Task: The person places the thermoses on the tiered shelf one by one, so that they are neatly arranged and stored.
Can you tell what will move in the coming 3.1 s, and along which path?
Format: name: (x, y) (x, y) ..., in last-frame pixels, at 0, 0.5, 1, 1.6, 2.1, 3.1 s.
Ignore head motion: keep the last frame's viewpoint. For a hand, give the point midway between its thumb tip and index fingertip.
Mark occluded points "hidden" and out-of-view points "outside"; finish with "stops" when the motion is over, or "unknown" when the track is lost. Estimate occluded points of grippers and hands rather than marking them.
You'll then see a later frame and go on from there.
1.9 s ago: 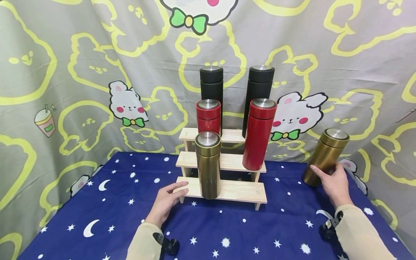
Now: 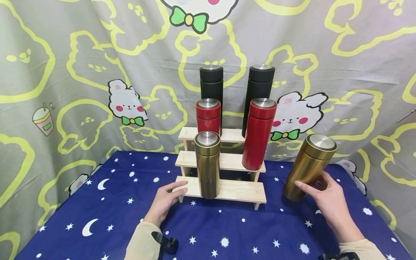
gold thermos with silver lid: (309, 168) (302, 167) (291, 167) (278, 167) (269, 167) hidden
right hand: (305, 175) (299, 176) (287, 177) (274, 176) (266, 176) unknown

